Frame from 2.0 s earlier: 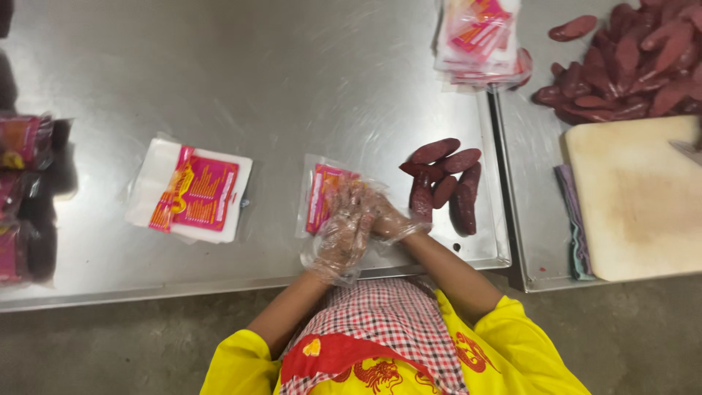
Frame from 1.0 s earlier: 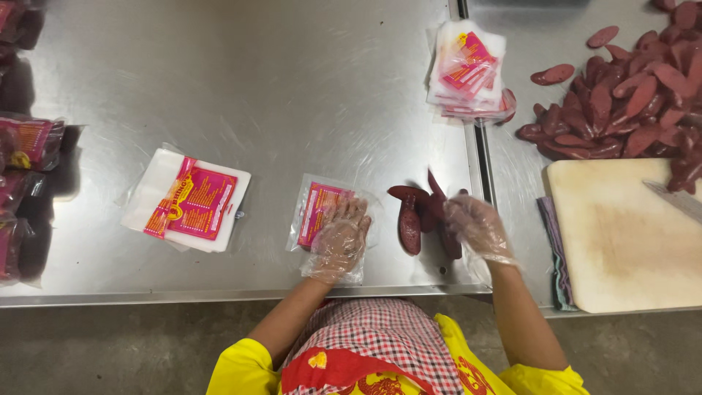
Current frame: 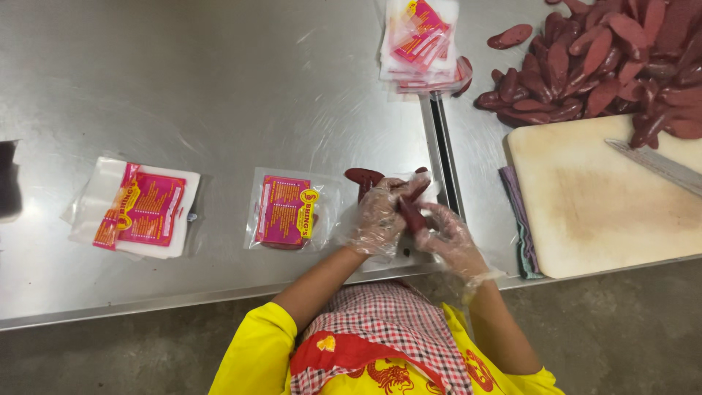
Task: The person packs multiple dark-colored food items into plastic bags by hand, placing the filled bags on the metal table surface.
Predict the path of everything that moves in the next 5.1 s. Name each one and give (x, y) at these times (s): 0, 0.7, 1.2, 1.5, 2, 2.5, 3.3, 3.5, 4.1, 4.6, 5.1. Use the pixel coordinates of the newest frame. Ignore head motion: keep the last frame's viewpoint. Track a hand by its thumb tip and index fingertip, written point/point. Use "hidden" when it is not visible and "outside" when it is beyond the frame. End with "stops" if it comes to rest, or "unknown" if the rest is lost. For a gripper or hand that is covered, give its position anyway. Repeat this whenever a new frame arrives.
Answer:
dark red sausage slice: (418, 181) (418, 181) (418, 181) (418, 181) (418, 181) (418, 181) (393, 170) (340, 212) hidden hidden hidden
dark red sausage slice: (363, 215) (363, 215) (363, 215) (363, 215) (363, 215) (363, 215) (363, 215) (363, 215) (363, 215) (368, 191) (341, 226)
dark red sausage slice: (411, 215) (412, 197) (426, 193) stops
left hand: (411, 208)/(423, 177) (384, 208)/(378, 165) (327, 209)/(322, 191) (337, 213)/(336, 188) (333, 211)/(327, 186) (347, 217)/(345, 189) (325, 208)/(319, 190) (332, 210)/(314, 184) (346, 216)/(340, 187) (345, 217)/(334, 183) (338, 212)/(328, 188)
right hand: (415, 240)/(415, 207) (421, 238)/(420, 224) (345, 226)/(338, 214) (348, 217)/(336, 207) (362, 223)/(349, 208) (336, 208)/(334, 203) (398, 187)/(397, 176) (361, 218)/(352, 202) (344, 196)/(339, 196) (371, 218)/(378, 198) (383, 228)/(376, 209)

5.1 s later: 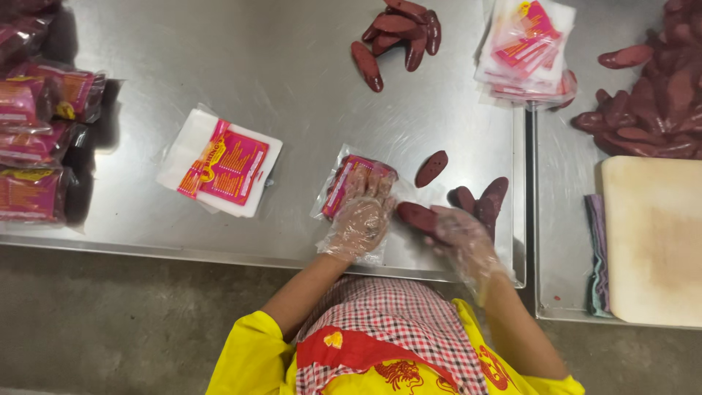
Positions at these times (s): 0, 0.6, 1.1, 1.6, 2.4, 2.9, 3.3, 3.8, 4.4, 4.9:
pink-labelled plastic bag: (355, 190) (357, 193) (362, 195) (346, 195) (346, 195) (346, 195) (346, 195) (350, 193) (361, 197) (370, 194)
dark red sausage slice: (493, 200) (498, 189) (482, 209) (470, 236) (456, 247) (429, 216) (430, 212) (428, 236) hidden hidden
dark red sausage slice: hidden hidden hidden hidden hidden (478, 238) (474, 219) (474, 219) (474, 219) (491, 209)
left hand: (392, 203)/(386, 177) (393, 201)/(387, 174) (413, 214)/(401, 175) (448, 239)/(462, 202) (439, 260)/(441, 248) (425, 235)/(418, 219) (438, 230)/(427, 209) (396, 221)/(375, 177) (394, 218)/(397, 193) (394, 233)/(362, 187)
right hand: (436, 228)/(431, 208) (458, 217)/(480, 204) (466, 215)/(475, 198) (478, 213)/(472, 213) (456, 220)/(451, 229) (478, 226)/(472, 227) (436, 241)/(442, 212) (447, 242)/(448, 226) (381, 215)/(376, 210) (468, 226)/(474, 211)

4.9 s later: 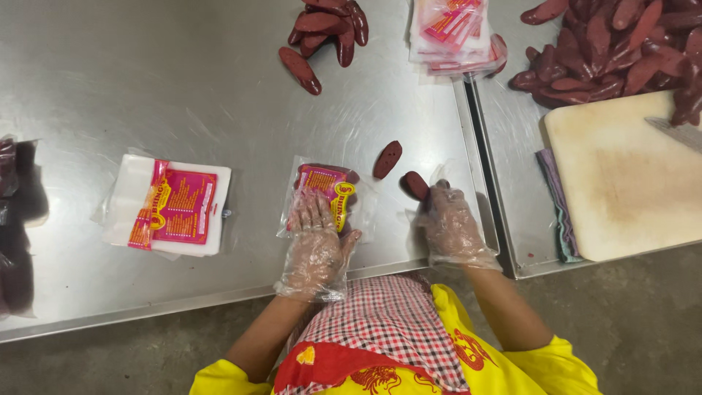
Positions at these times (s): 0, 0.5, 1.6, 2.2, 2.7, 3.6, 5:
pink-labelled plastic bag: (326, 200) (313, 206) (313, 206) (318, 202) (314, 205) (312, 202) (311, 210)
small dark red sausage slice: (415, 185) (415, 185) (415, 185) (415, 185) (415, 185) (415, 185) (365, 224)
dark red sausage slice: (441, 192) (429, 220) (387, 243) (373, 220) hidden hidden hidden
left hand: (358, 234)/(317, 194) (429, 243)/(418, 194) (396, 259)/(383, 248) (357, 210)/(343, 176) (361, 221)/(352, 182) (355, 224)/(348, 191) (357, 223)/(353, 191)
right hand: (429, 210)/(432, 193) (433, 215)/(429, 207) (397, 242)/(391, 220) (385, 227)/(382, 219) (368, 182)/(373, 190) (367, 221)/(359, 215) (376, 221)/(363, 216)

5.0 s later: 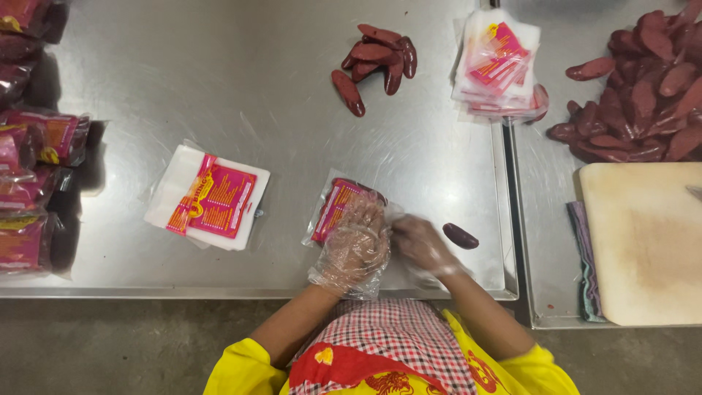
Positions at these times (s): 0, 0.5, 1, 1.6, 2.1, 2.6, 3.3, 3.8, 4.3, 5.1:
pink-labelled plastic bag: (344, 212) (348, 212) (347, 212) (349, 219) (424, 272) (415, 211) (408, 244) (412, 251) (390, 217) (24, 223)
thin dark sausage slice: (461, 236) (430, 234) hidden hidden hidden hidden hidden hidden hidden hidden
left hand: (386, 230)/(386, 200) (391, 218)/(381, 194) (393, 224)/(392, 196) (370, 206)/(374, 200) (350, 203)/(372, 179) (405, 235)/(402, 196) (380, 233)/(378, 237) (398, 258)/(403, 226) (386, 243)/(382, 217) (49, 224)/(81, 240)
right hand: (403, 234)/(390, 228) (437, 235)/(439, 223) (387, 199)/(383, 197) (361, 245)/(360, 236) (452, 237)/(448, 236) (425, 238)/(441, 179) (423, 239)/(420, 238) (411, 225)/(412, 240) (438, 217)/(438, 219) (377, 215)/(379, 206)

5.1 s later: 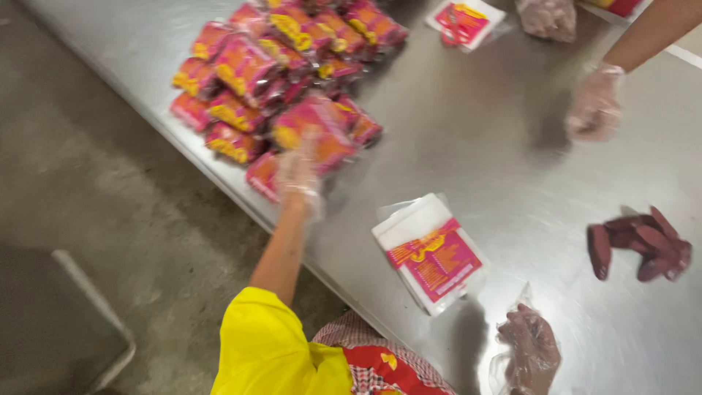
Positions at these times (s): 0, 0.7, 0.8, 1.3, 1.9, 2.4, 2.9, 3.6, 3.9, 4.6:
pink-labelled plastic bag: (313, 132) (338, 86) stops
left hand: (307, 138)/(307, 161) (316, 154)/(313, 146) (363, 206)/(368, 194) (521, 290)/(524, 268) (583, 281)/(581, 247) (565, 270)/(569, 250) (559, 257)/(556, 249) (439, 341)/(432, 346) (378, 392)/(370, 393) outside
right hand: (515, 319)/(518, 311) (520, 296)/(534, 295) (530, 300)/(541, 297) (614, 345)/(624, 334) (648, 369)/(684, 368) (584, 310)/(583, 312) (619, 266)/(618, 265) outside outside outside

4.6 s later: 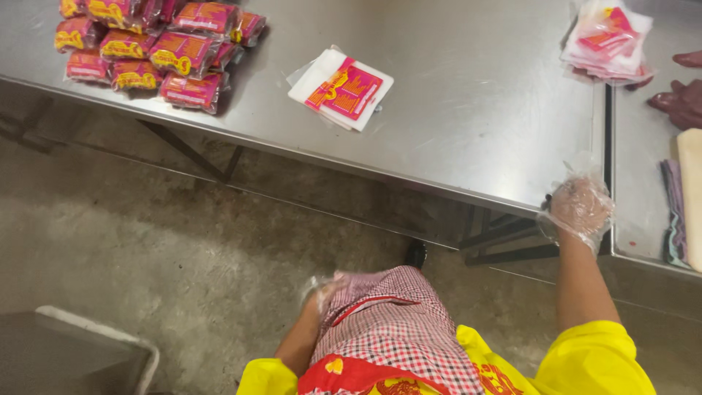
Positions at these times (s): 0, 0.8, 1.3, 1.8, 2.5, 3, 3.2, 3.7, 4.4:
bunch of dark red sausage slices: hidden hidden hidden hidden hidden (498, 27) (498, 27) (508, 45) (510, 78)
left hand: (367, 305)/(361, 302) (460, 312)/(457, 300) (507, 332)/(511, 313) (489, 361)/(497, 340) (485, 241)/(483, 241) (463, 83)/(462, 85) (459, 26)/(444, 17) (494, 4)/(491, 13) (500, 47)/(502, 49)
right hand: (572, 185)/(573, 194) (572, 180)/(575, 180) (573, 176)/(576, 175) (573, 173)/(576, 169) (576, 163)/(591, 155) (539, 47)/(559, 32) (543, 21)/(562, 15) outside (536, 19)/(509, 44)

